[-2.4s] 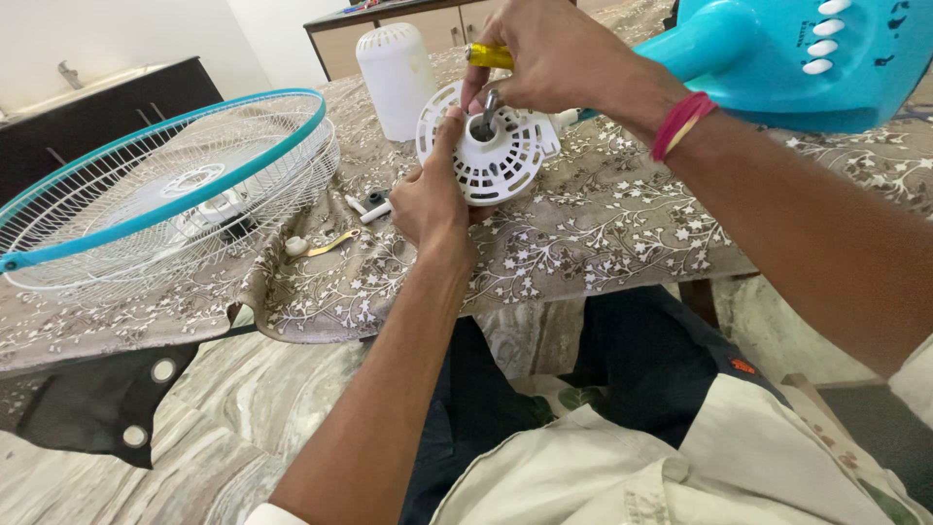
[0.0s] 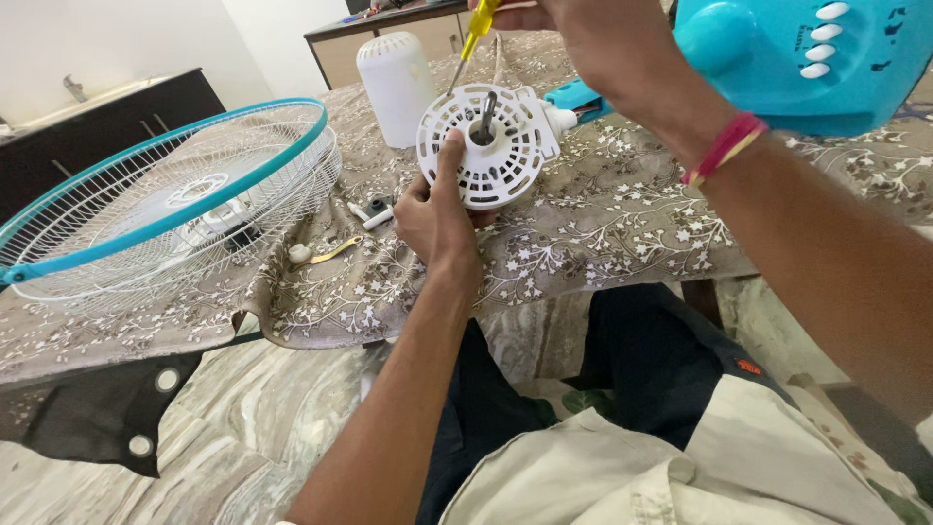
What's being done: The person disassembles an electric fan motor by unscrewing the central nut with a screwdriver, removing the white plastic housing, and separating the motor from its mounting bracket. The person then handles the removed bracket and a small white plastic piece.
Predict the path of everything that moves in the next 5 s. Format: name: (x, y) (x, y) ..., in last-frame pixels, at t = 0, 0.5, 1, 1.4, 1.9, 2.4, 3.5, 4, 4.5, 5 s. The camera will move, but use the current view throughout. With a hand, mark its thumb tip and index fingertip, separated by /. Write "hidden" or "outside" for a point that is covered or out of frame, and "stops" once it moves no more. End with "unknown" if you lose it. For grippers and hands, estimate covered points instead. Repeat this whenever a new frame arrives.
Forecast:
yellow screwdriver: hidden (499, 42) (488, 44) (488, 46) (488, 51) (490, 48) (493, 43) (485, 45) (497, 46) (484, 56)

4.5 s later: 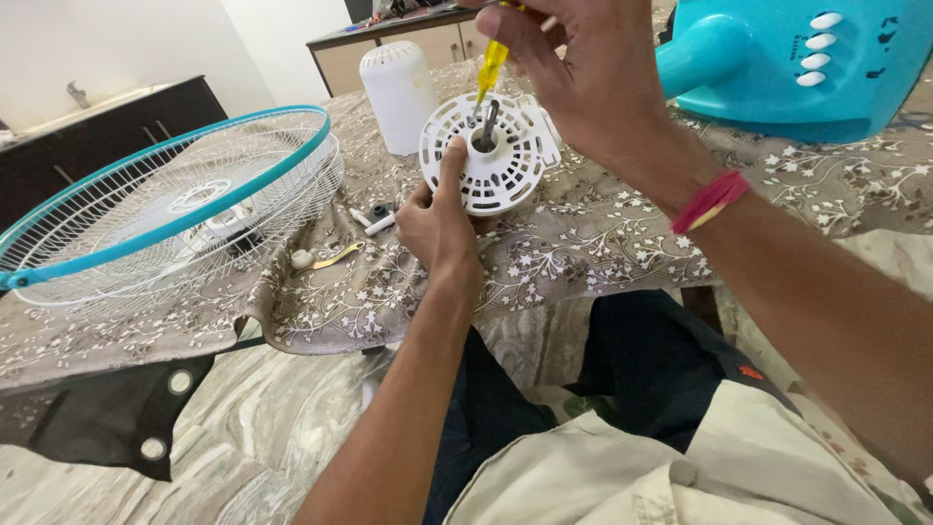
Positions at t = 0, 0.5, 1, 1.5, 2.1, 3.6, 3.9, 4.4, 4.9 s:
yellow screwdriver: (496, 55) (483, 66) (495, 66) (497, 67) (481, 64) (487, 55) (482, 64) (485, 70) (469, 68)
right hand: (487, 25)/(494, 27) (466, 51)/(475, 10) (480, 50)/(486, 6) (492, 44)/(477, 5) (471, 69)/(471, 21) (467, 44)/(457, 7) (464, 47)/(449, 12) (499, 53)/(470, 19) (472, 53)/(466, 23)

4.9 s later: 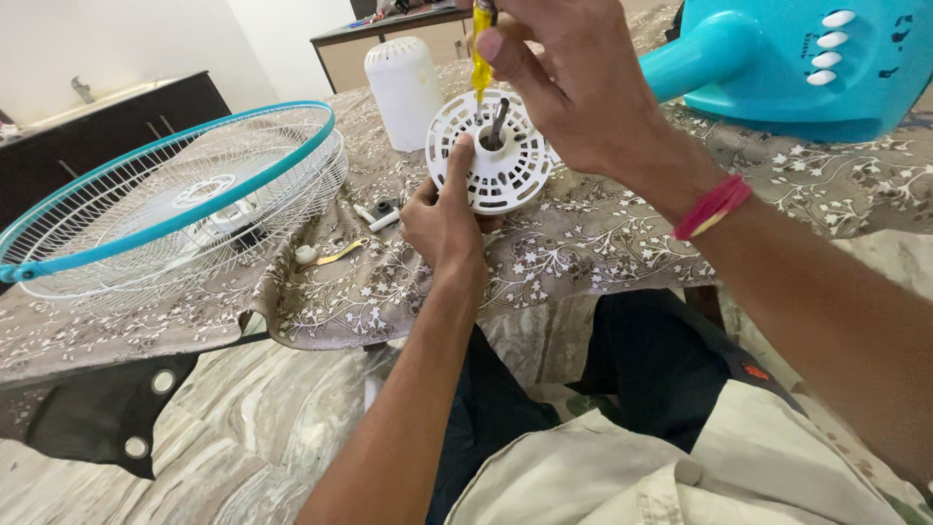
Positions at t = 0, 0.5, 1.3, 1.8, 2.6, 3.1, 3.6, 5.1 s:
yellow screwdriver: (481, 61) (488, 59) (496, 51) (491, 52) (495, 57) (485, 58) hidden (540, 114)
left hand: (464, 142)/(468, 167) (465, 142)/(470, 165) (465, 142)/(467, 168) (465, 141)/(467, 165) (466, 140)/(471, 165) (466, 142)/(469, 166) (466, 142)/(467, 166) (337, 216)/(337, 216)
right hand: (485, 45)/(479, 15) (480, 46)/(485, 23) (475, 52)/(475, 25) (495, 32)/(468, 12) (485, 46)/(475, 14) (460, 72)/(494, 41) outside/(564, 19) (491, 113)/(503, 90)

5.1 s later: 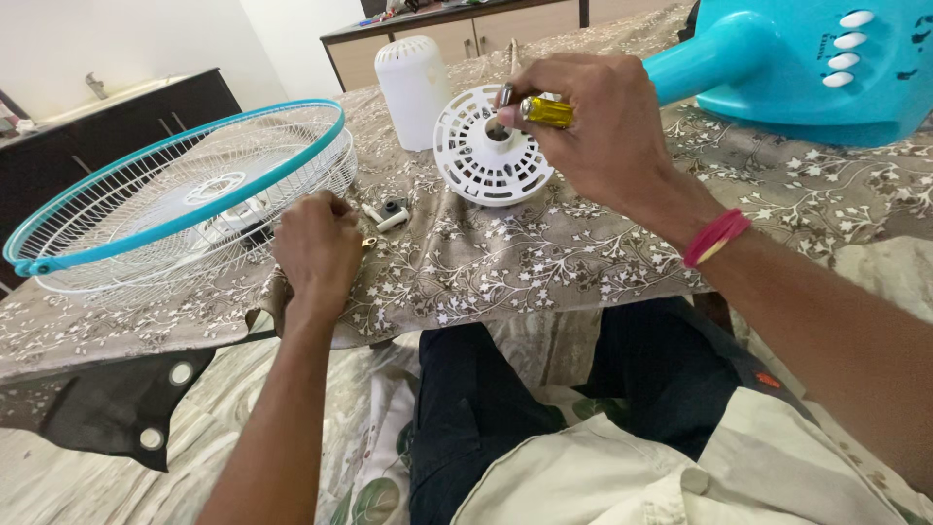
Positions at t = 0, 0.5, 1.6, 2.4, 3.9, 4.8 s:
left hand: (344, 214)/(344, 214) (501, 164)/(485, 173) (506, 159)/(451, 178) (498, 163)/(468, 177) (518, 189)/(436, 146) (504, 175)/(456, 156)
right hand: (499, 112)/(510, 89) (500, 111)/(514, 87) (500, 115)/(514, 92) (499, 109)/(510, 82) (511, 135)/(522, 114) (517, 141)/(520, 118)

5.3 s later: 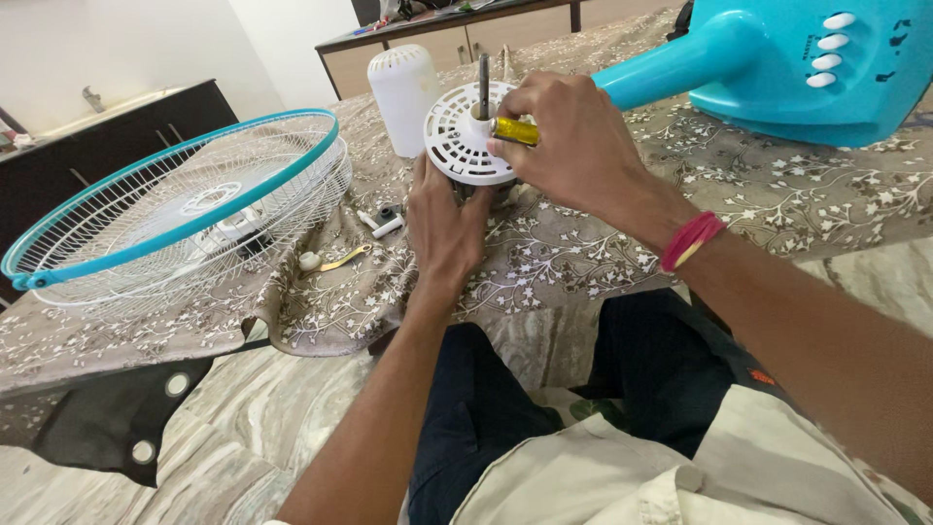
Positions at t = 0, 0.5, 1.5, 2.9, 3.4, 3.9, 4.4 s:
yellow screwdriver: (516, 131) (509, 142) (536, 125) (593, 51) (564, 24) (544, 66) (534, 76)
right hand: (496, 149)/(509, 122) (520, 144)/(504, 129) (493, 152)/(522, 123) (567, 30)/(552, 44) (550, 27)/(550, 14) (553, 44)/(563, 20) (536, 66)/(546, 36)

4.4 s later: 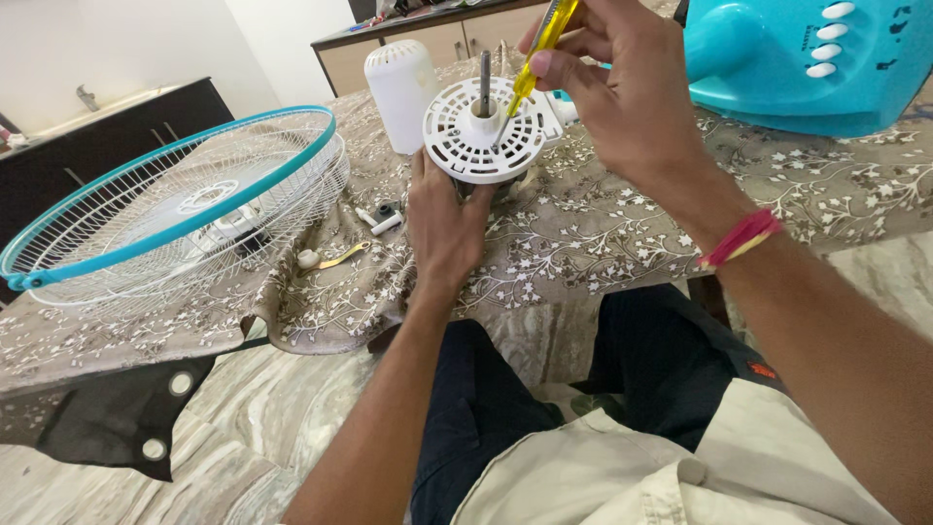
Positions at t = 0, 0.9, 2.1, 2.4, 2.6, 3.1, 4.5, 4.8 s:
yellow screwdriver: (531, 70) (524, 74) (518, 73) (518, 79) (517, 77) (516, 76) (520, 86) (513, 84)
left hand: (495, 180)/(468, 159) (494, 174)/(470, 155) (495, 175)/(466, 153) (502, 175)/(453, 140) (492, 169)/(407, 121) (491, 166)/(396, 109) (489, 164)/(414, 97) (489, 163)/(419, 97)
right hand: (533, 60)/(543, 29) (528, 33)/(529, 3) (527, 30)/(520, 22) (501, 51)/(499, 4) (514, 37)/(505, 6) (498, 47)/(508, 16) (496, 53)/(508, 35) (506, 52)/(488, 21)

